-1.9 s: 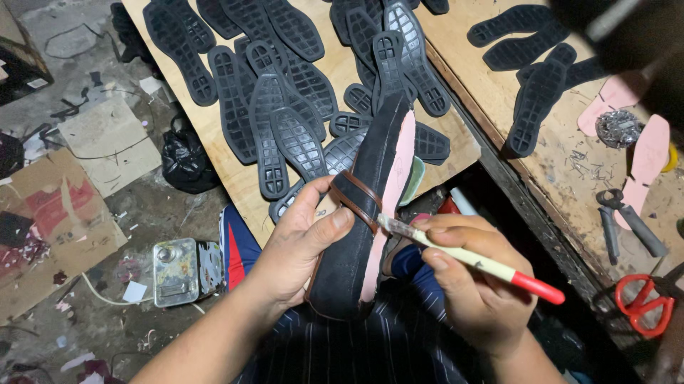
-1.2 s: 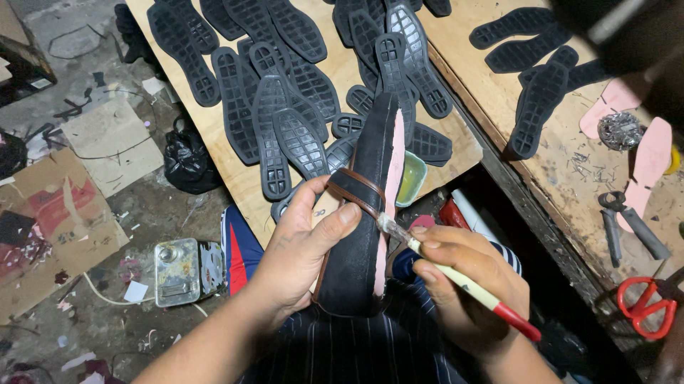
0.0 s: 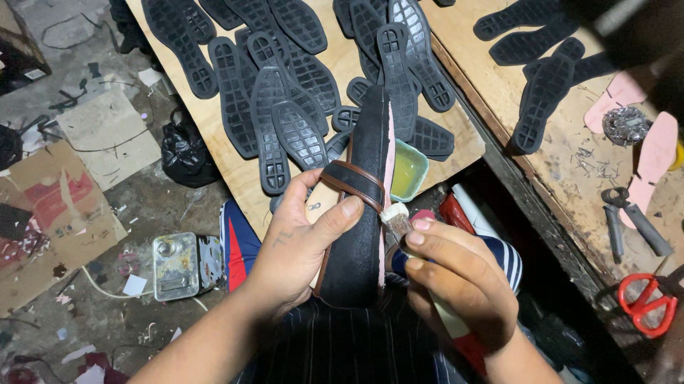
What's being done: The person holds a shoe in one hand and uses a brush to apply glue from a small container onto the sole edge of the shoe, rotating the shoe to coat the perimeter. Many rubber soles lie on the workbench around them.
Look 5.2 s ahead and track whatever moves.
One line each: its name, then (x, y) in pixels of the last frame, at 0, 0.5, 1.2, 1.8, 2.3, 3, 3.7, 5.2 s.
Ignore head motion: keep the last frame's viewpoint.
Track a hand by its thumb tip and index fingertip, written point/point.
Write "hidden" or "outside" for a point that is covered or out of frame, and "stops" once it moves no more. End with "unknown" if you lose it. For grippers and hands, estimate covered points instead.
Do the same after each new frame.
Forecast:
black shoe with brown strap: (358, 198) (357, 198) (358, 188) (363, 184) (361, 178) (372, 183) (363, 173) (376, 173)
cream brush with red tip: (435, 288) (431, 287) (453, 273) (463, 273) (448, 274) (469, 259) (433, 283) (463, 271)
left hand: (348, 205)/(337, 174) (348, 204)/(337, 173) (357, 207)/(334, 162) (354, 202)/(342, 163) (356, 201)/(338, 156) (359, 204)/(353, 154) (357, 202)/(336, 153) (359, 180)/(358, 149)
right hand: (404, 277)/(416, 264) (401, 271)/(411, 260) (417, 259)/(436, 241) (423, 259)/(444, 243) (414, 264)/(423, 247) (428, 259)/(443, 240) (402, 260)/(422, 249) (424, 261)/(439, 246)

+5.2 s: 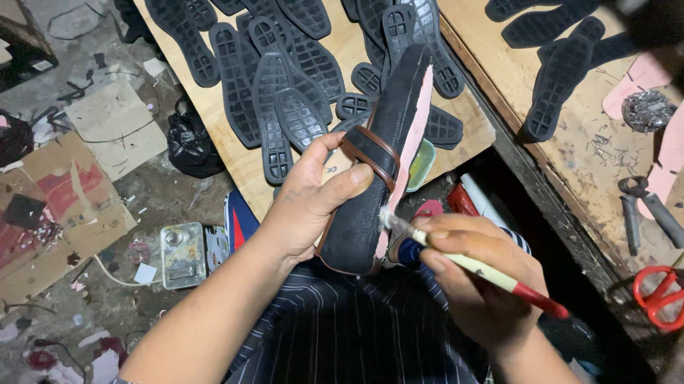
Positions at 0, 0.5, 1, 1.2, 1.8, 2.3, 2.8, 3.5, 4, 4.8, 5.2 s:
black shoe with brown strap: (379, 162) (377, 160) (367, 154) (363, 155) (365, 156) (364, 161) (366, 166) (367, 170) (376, 166) (381, 176) (377, 195)
cream brush with red tip: (470, 265) (470, 258) (456, 272) (459, 276) (457, 258) (460, 263) (459, 256) (462, 262) (478, 260) (482, 232) (505, 239)
left hand: (362, 170)/(361, 138) (366, 169)/(359, 135) (354, 156)/(350, 133) (351, 153)/(354, 139) (352, 147)/(361, 139) (350, 143)/(363, 150) (348, 146)/(373, 156) (347, 149)/(367, 160) (358, 173)/(361, 142) (367, 189)/(363, 147) (359, 195)/(370, 164)
right hand: (429, 254)/(445, 238) (427, 249)/(441, 230) (417, 263)/(424, 246) (421, 269)/(427, 253) (424, 252)/(431, 235) (426, 259)/(432, 245) (422, 254)/(430, 239) (426, 257)/(436, 247) (431, 269)/(450, 248) (438, 228)/(457, 213) (465, 225)/(486, 217)

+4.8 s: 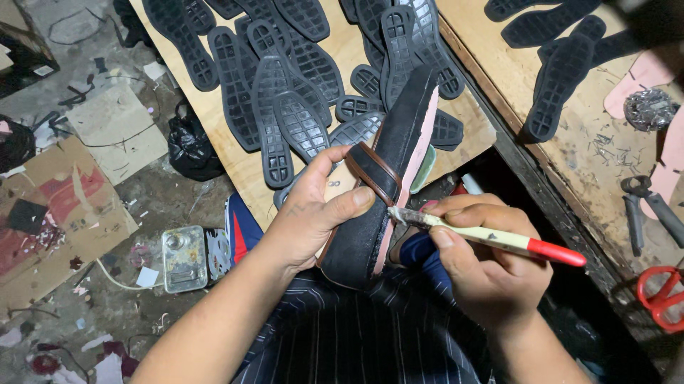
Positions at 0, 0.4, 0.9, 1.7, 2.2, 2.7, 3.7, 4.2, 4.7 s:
black shoe with brown strap: (381, 179) (377, 199) (364, 239) (303, 211) (309, 220) (322, 225) (338, 232) stops
cream brush with red tip: (484, 236) (507, 243) (500, 153) (455, 168) (422, 157) (454, 183) (474, 265) (475, 258) (451, 276)
left hand: (367, 193)/(363, 151) (359, 199)/(370, 168) (278, 198)/(365, 203) (249, 214)/(295, 172) (306, 239)/(308, 189) (329, 256)/(328, 203) (361, 280)/(339, 204) (354, 277)/(338, 206) (358, 276)/(359, 220)
right hand: (439, 232)/(458, 217) (467, 229)/(488, 221) (464, 196)/(499, 128) (440, 174)/(439, 160) (407, 163)/(411, 156) (449, 179)/(444, 184) (436, 263)/(446, 241) (438, 254)/(451, 232) (408, 275)/(422, 251)

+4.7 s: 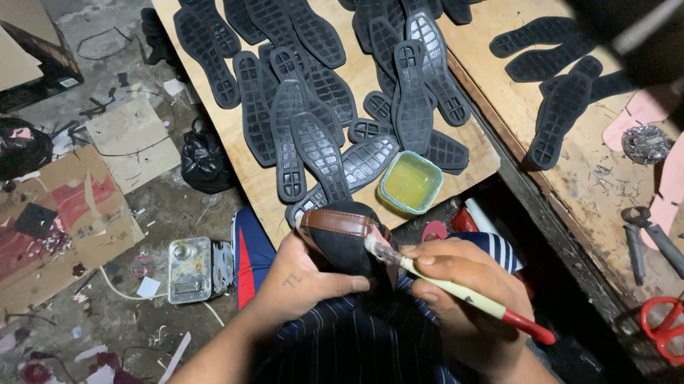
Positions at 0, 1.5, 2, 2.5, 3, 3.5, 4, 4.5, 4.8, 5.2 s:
black shoe with brown strap: (346, 243) (352, 242) (351, 237) (351, 236) (350, 235) (353, 228) (319, 222) (332, 241) stops
cream brush with red tip: (457, 289) (442, 274) (446, 269) (437, 264) (435, 266) (467, 241) (466, 216) (456, 229) (477, 236) (474, 242)
left hand: (368, 288)/(370, 234) (369, 280)/(370, 232) (369, 275)/(373, 235) (371, 273)/(371, 227) (370, 272)/(367, 218) (343, 224)/(338, 185) (279, 200)/(341, 200) (317, 244)/(337, 187) (322, 257)/(336, 188) (333, 263)/(328, 187)
right hand: (417, 287)/(431, 265) (410, 264)/(419, 246) (416, 256)/(427, 241) (409, 256)/(417, 239) (405, 256)/(411, 242) (433, 240)/(437, 220) (442, 218)/(446, 200) (426, 227)/(442, 208) (446, 226)/(465, 212) (443, 230)/(464, 217)

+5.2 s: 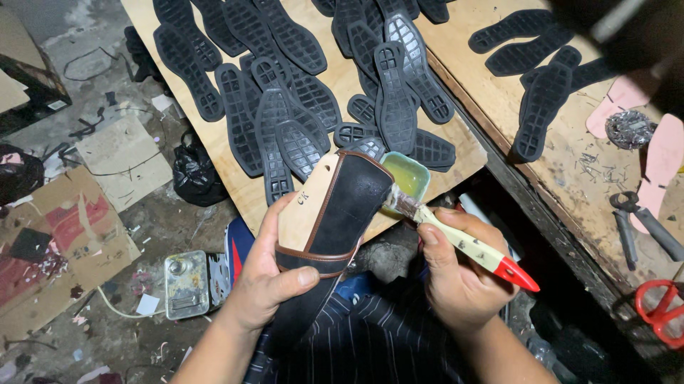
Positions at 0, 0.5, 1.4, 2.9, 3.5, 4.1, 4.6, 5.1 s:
black shoe with brown strap: (321, 247) (317, 248) (318, 252) (315, 252) (313, 253) (312, 253) (298, 251) (281, 240)
cream brush with red tip: (460, 240) (445, 247) (435, 255) (415, 262) (422, 260) (410, 271) (444, 211) (430, 170)
left hand: (317, 271)/(312, 194) (306, 269)/(308, 194) (305, 265)/(310, 202) (301, 254)/(319, 202) (300, 256)/(316, 203) (299, 254)/(316, 204) (275, 236)/(308, 204) (244, 221)/(297, 211)
right hand: (429, 230)/(448, 216) (412, 238)/(430, 221) (406, 241)/(422, 228) (387, 253)/(398, 240) (397, 250)/(404, 237) (384, 269)/(387, 254) (432, 214)/(426, 203) (419, 177)/(427, 168)

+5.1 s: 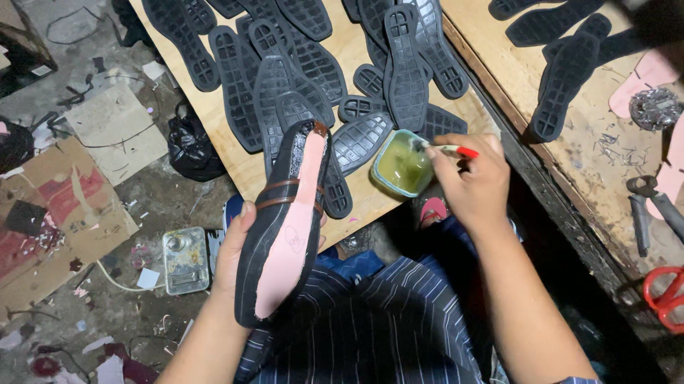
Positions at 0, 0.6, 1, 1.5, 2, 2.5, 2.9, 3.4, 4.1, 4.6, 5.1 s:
black shoe with brown strap: (284, 222) (334, 211) (345, 211) (342, 210) (340, 222) (340, 212) (346, 212) (347, 206) (350, 208) stops
cream brush with red tip: (444, 149) (482, 209) (479, 215) (461, 229) (462, 228) (441, 258) (469, 240) (446, 259) (446, 250) (467, 245) (465, 235)
left hand: (245, 202)/(301, 191) (306, 206)/(332, 166) (333, 227)/(331, 156) (328, 218)/(330, 166) (316, 217)/(344, 177) (321, 211)/(334, 167) (327, 222)/(337, 162) (325, 210)/(335, 169) (328, 205)/(339, 177) stops
right hand: (431, 156)/(441, 146) (469, 212)/(470, 192) (462, 217)/(470, 198) (442, 236)/(451, 218) (444, 229)/(455, 212) (421, 253)/(434, 240) (450, 242)/(461, 224) (427, 254)/(437, 240) (425, 249)/(435, 232) (441, 245)/(452, 230) (445, 237)/(454, 221)

